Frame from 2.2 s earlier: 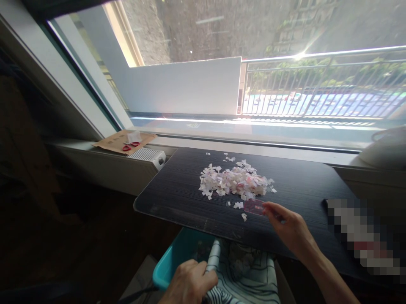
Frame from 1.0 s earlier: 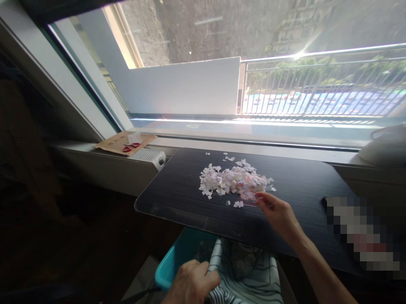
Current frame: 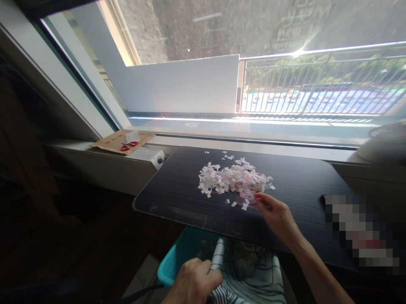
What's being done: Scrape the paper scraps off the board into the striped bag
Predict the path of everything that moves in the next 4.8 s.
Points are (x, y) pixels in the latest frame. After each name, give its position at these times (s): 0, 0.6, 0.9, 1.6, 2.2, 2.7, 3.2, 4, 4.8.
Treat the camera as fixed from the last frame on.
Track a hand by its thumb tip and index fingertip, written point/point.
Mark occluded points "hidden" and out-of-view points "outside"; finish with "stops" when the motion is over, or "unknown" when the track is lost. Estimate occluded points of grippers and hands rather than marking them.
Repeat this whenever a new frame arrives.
translucent pink plastic scraper: (247, 198) (245, 205) (246, 205) (240, 197) (243, 195) (243, 206) (236, 206) (243, 212) (239, 217)
teal bin with striped bag: (218, 268) (218, 268) (219, 269) (220, 268) (222, 269) (228, 270) (239, 272) (238, 270) (236, 271)
left hand: (219, 298)/(213, 290) (221, 302)/(214, 294) (224, 303)/(214, 293) outside/(213, 293) outside/(215, 294) (226, 302)/(221, 291) (235, 299)/(232, 292) outside/(231, 290) outside/(230, 292)
right hand: (258, 202)/(254, 196) (255, 206)/(251, 201) (255, 206)/(252, 200) (249, 198)/(245, 193) (252, 197)/(249, 191) (254, 206)/(249, 200) (246, 203)/(242, 198) (254, 218)/(249, 214) (250, 223)/(244, 220)

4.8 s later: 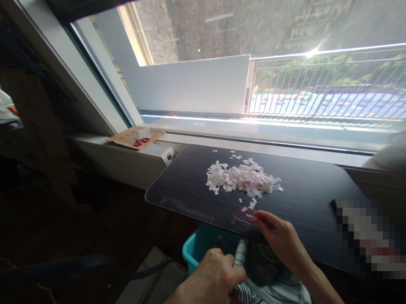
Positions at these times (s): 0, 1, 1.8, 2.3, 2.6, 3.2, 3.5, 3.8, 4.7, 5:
translucent pink plastic scraper: (246, 215) (258, 205) (252, 212) (256, 224) (261, 221) (263, 214) (258, 220) (257, 220) (265, 205) (262, 228)
teal bin with striped bag: (240, 267) (211, 260) (212, 261) (213, 261) (216, 261) stops
left hand: (236, 303)/(234, 286) (202, 291)/(208, 281) (205, 288)/(209, 283) (208, 287)/(210, 282) (208, 289)/(214, 282) (213, 291)/(216, 283) (211, 290)/(216, 283) (212, 290)/(216, 283) (210, 288)/(214, 278) (214, 290)/(215, 280)
right hand: (256, 221)/(251, 218) (269, 207)/(265, 203) (262, 211)/(257, 208) (269, 227)/(264, 224) (273, 222)/(269, 218) (274, 217)/(270, 213) (271, 224)/(267, 220) (270, 227)/(264, 223) (276, 210)/(272, 206) (274, 226)/(268, 222)

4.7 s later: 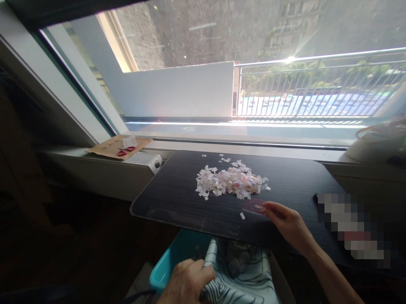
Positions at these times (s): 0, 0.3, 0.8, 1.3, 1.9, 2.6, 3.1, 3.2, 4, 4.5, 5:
translucent pink plastic scraper: (254, 206) (253, 230) (256, 221) (261, 202) (260, 197) (253, 206) (238, 227) (237, 231) (255, 202) (247, 212) (253, 200)
teal bin with striped bag: (210, 268) (211, 269) (213, 270) (215, 270) (215, 270) (219, 271) (234, 274) (235, 275) (220, 270) (231, 272) (227, 272)
left hand: (204, 301)/(208, 290) (209, 303)/(209, 292) outside/(211, 293) outside/(212, 292) outside/(213, 291) outside/(216, 294) (230, 299)/(229, 297) (230, 300)/(229, 297) outside/(217, 290) outside/(227, 294) (225, 303)/(222, 295)
right hand: (265, 211)/(261, 207) (263, 227)/(259, 224) (268, 228)/(262, 223) (272, 208)/(269, 203) (270, 201)/(266, 197) (262, 211)/(258, 207) (251, 228)/(246, 224) (250, 231)/(245, 227) (265, 207)/(261, 203) (256, 216)/(252, 212) (261, 205)/(258, 200)

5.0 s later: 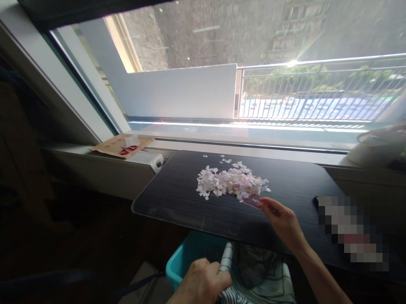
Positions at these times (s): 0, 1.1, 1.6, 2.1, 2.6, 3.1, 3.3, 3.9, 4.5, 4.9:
translucent pink plastic scraper: (252, 201) (245, 198) (252, 203) (251, 199) (247, 199) (250, 203) (248, 201) (259, 204) (263, 206) (259, 205)
teal bin with striped bag: (226, 271) (212, 267) stops
left hand: (223, 302)/(220, 293) (211, 300)/(209, 287) (214, 302)/(209, 287) (213, 303)/(209, 288) (214, 301)/(209, 289) (211, 302)/(209, 290) outside/(208, 292) (211, 302)/(210, 293) stops
right hand: (261, 205)/(258, 201) (256, 200)/(251, 197) (263, 206)/(260, 202) (259, 202)/(255, 198) (258, 204)/(253, 199) (259, 205)/(255, 201) (259, 203)/(255, 199) (269, 208)/(266, 203) (275, 209)/(271, 204) (272, 208)/(267, 203)

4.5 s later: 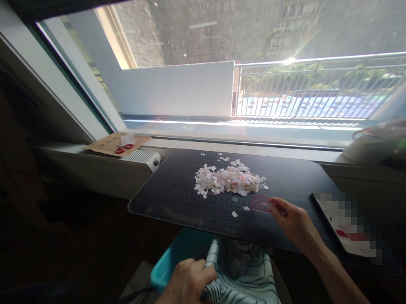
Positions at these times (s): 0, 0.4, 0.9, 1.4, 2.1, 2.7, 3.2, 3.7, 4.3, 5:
translucent pink plastic scraper: (261, 203) (257, 202) (251, 205) (261, 206) (256, 207) (261, 209) (245, 210) (250, 221) (250, 221) (239, 213)
left hand: (211, 302)/(209, 288) (211, 302)/(210, 291) outside/(210, 292) outside/(209, 293) (209, 303)/(210, 292) outside/(210, 292) (213, 302)/(211, 290) (207, 303)/(209, 291) (206, 302)/(209, 292) (202, 301)/(206, 290)
right hand: (273, 207)/(269, 202) (270, 205)/(265, 201) (263, 206)/(257, 203) (273, 209)/(268, 204) (268, 210)/(263, 205) (272, 211)/(267, 206) (258, 213)/(254, 210) (259, 219)/(255, 215) (262, 224)/(257, 219) (253, 219)/(249, 215)

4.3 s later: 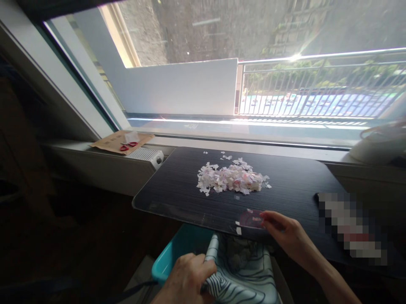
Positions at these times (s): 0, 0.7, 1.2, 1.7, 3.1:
translucent pink plastic scraper: (252, 219) (242, 211) (255, 235) (262, 212) (239, 199)
teal bin with striped bag: (211, 264) (210, 264) (209, 265) (231, 269) (240, 270)
left hand: (208, 296)/(210, 287) (204, 295)/(208, 285) (204, 302)/(207, 291) (224, 295)/(220, 299) (236, 300)/(230, 293)
right hand: (264, 222)/(259, 217) (256, 217)/(251, 213) (267, 234)/(261, 229) (274, 214)/(269, 210) (251, 204)/(246, 201)

